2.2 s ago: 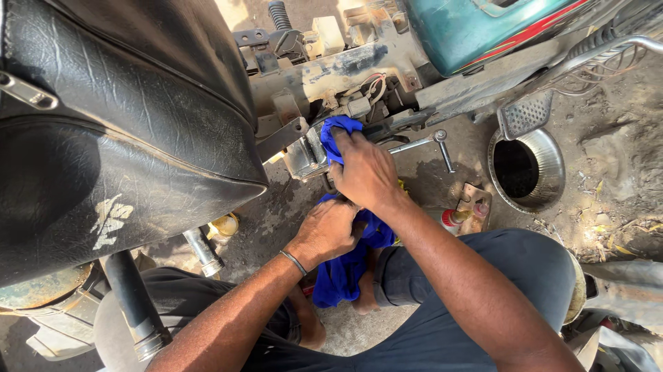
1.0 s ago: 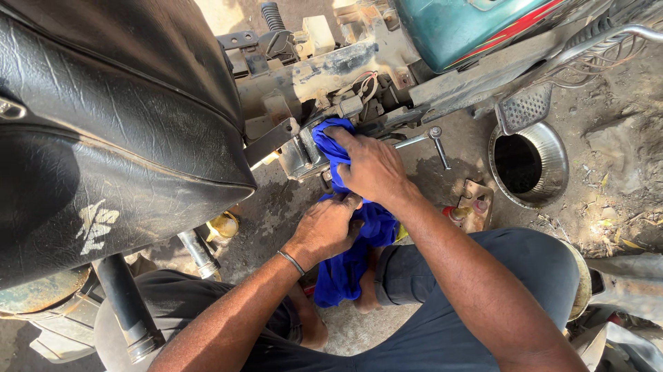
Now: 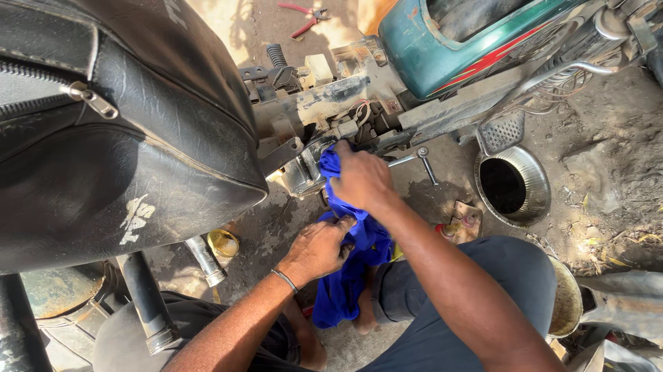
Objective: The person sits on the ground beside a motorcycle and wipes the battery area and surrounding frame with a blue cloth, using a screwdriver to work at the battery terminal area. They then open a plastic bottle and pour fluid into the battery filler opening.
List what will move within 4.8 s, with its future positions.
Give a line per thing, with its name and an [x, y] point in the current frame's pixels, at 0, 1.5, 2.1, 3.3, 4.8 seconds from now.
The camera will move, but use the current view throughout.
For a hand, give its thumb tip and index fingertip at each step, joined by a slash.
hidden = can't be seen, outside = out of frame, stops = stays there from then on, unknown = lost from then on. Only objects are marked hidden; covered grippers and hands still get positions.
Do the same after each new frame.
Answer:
blue cloth: [350, 243] hidden [373, 224] [367, 244] [335, 253]
red-handled screwdriver: [308, 311] [308, 311] hidden [443, 201] [374, 172]
right hand: [337, 179]/[343, 153] [333, 300]/[334, 290] [306, 308]/[303, 297] [465, 191]/[460, 178] [356, 169]/[356, 164]

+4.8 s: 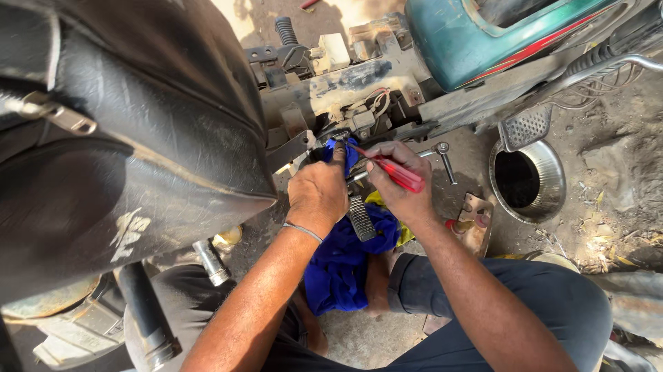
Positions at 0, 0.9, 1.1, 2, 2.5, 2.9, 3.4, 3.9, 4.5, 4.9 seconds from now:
blue cloth: [342, 248] [339, 244] [339, 246] [352, 231] [338, 184] [343, 213] [344, 247] [341, 252] [344, 246] [347, 251]
red-handled screwdriver: [390, 168] [399, 150] [396, 151] [402, 144] [372, 151] [412, 128] [439, 150] [476, 188] [470, 198] [460, 204]
left hand: [335, 186]/[336, 141] [340, 201]/[333, 143] [342, 200]/[334, 145] [342, 199]/[330, 140] [335, 192]/[327, 135] [346, 186]/[340, 163] [359, 170]/[361, 158] [334, 178]/[330, 142] [332, 173]/[328, 138] [350, 173]/[335, 161]
right hand: [369, 162]/[369, 157] [383, 156]/[379, 146] [376, 156]/[377, 146] [375, 139]/[371, 140] [355, 147]/[363, 143] [384, 126]/[388, 137] [417, 146]/[411, 147] [444, 187]/[447, 178] [439, 198]/[444, 185] [425, 210]/[423, 196]

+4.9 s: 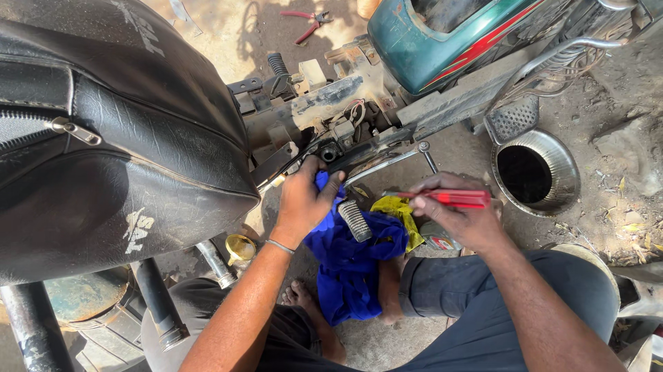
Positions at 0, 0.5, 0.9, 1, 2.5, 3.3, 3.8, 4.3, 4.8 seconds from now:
blue cloth: [347, 253] [343, 235] [348, 250] [352, 244] [327, 184] [341, 226] [335, 219] [352, 263] [350, 250]
red-handled screwdriver: [443, 196] [439, 186] [435, 196] [432, 194] [462, 171] [467, 178] [455, 175] [465, 192] [443, 183]
left hand: [342, 180]/[328, 171] [327, 177]/[313, 162] [325, 181]/[327, 163] [336, 184]/[329, 161] [355, 160]/[347, 168] [326, 180]/[322, 173] [332, 168]/[329, 159] [338, 207]/[329, 196] [357, 195]/[349, 211]
right hand: [412, 205]/[411, 193] [417, 189]/[413, 178] [407, 201]/[405, 189] [403, 197]/[401, 188] [441, 166]/[436, 158] [444, 175]/[441, 166] [433, 173]/[430, 165] [440, 194]/[437, 184] [429, 182]/[421, 175]

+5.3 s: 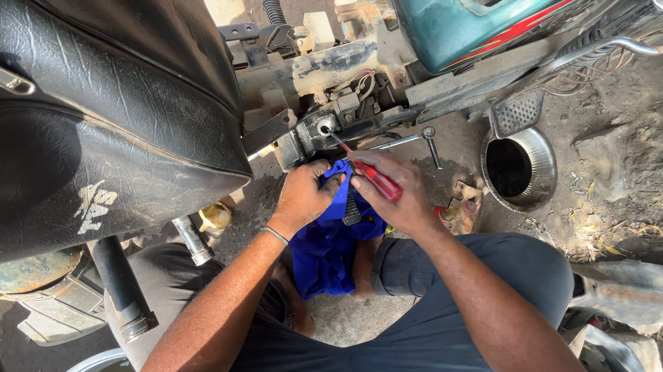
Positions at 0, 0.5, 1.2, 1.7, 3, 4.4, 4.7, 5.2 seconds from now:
red-handled screwdriver: [368, 170] [352, 178] [350, 175] [356, 176] [346, 177] [379, 169] [369, 168] [363, 166]
left hand: [342, 179]/[333, 176] [338, 170]/[334, 161] [335, 172]/[333, 163] [336, 173]/[333, 164] [329, 178]/[329, 165] [319, 161]/[320, 133] [325, 171]/[328, 133] [318, 174]/[330, 155]
right hand: [354, 180]/[354, 156] [333, 199]/[337, 157] [334, 192]/[333, 159] [345, 190]/[337, 162] [330, 180]/[328, 157] [360, 177]/[363, 154] [352, 177]/[356, 155] [348, 173]/[349, 150]

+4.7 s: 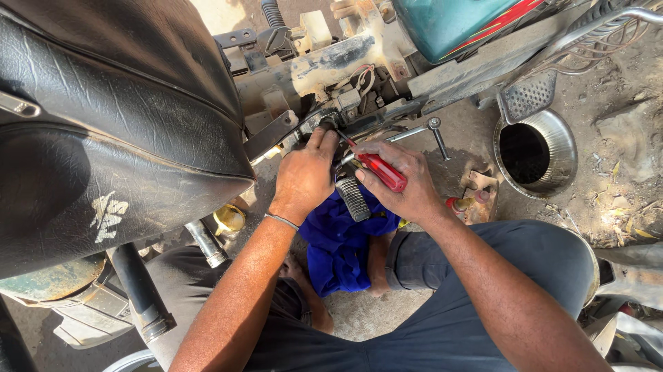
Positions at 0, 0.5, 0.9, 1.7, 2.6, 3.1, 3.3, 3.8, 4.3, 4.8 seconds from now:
blue cloth: [338, 236] [338, 236] [339, 234] [344, 234] [342, 234] [343, 234] [345, 235] [344, 236] [343, 239] [364, 209]
red-handled screwdriver: [375, 163] [368, 161] [374, 162] [377, 146] [380, 141] [383, 134] [379, 129] [403, 156] [387, 167] [400, 152]
left hand: [332, 169]/[333, 131] [325, 172]/[336, 153] [327, 175]/[336, 157] [326, 176]/[330, 164] [323, 178]/[327, 168] [325, 178]/[328, 167] [323, 177]/[328, 165] [330, 169]/[333, 150] [333, 162]/[336, 141] [360, 160]/[351, 168]
right hand: [358, 173]/[361, 151] [355, 169]/[353, 146] [361, 170]/[356, 147] [363, 152]/[360, 137] [368, 144]/[364, 133] [378, 127]/[367, 123] [381, 118]/[364, 121] [399, 144]/[387, 152] [379, 164]/[369, 170] [392, 153]/[378, 153]

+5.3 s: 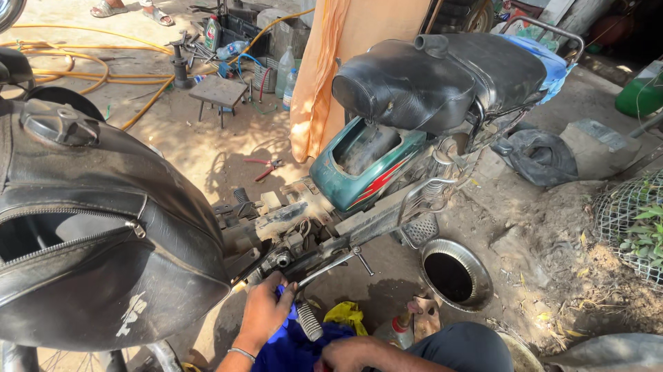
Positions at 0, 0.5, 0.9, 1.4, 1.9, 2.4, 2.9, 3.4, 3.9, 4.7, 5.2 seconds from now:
blue cloth: [290, 341] [301, 350] [332, 355] [309, 353] [317, 337] [311, 354] [311, 355] [313, 363] outside [318, 368] outside
left hand: [295, 285]/[285, 289] [298, 290]/[291, 291] outside/[321, 356] [311, 361]/[309, 351] [311, 350]/[311, 348] [308, 358]/[308, 353] [312, 355]/[312, 346] [332, 364]/[336, 355] [330, 355]/[307, 355] [330, 355]/[322, 341] [332, 366]/[329, 345]
right hand: outside/[331, 365] [303, 332]/[307, 326] [340, 277]/[341, 283] [289, 276]/[289, 253] [304, 273]/[304, 258] [289, 284]/[297, 268] [286, 282]/[288, 263] [332, 331]/[330, 314] [336, 354]/[340, 336] [397, 314]/[416, 296] [399, 332]/[408, 314]

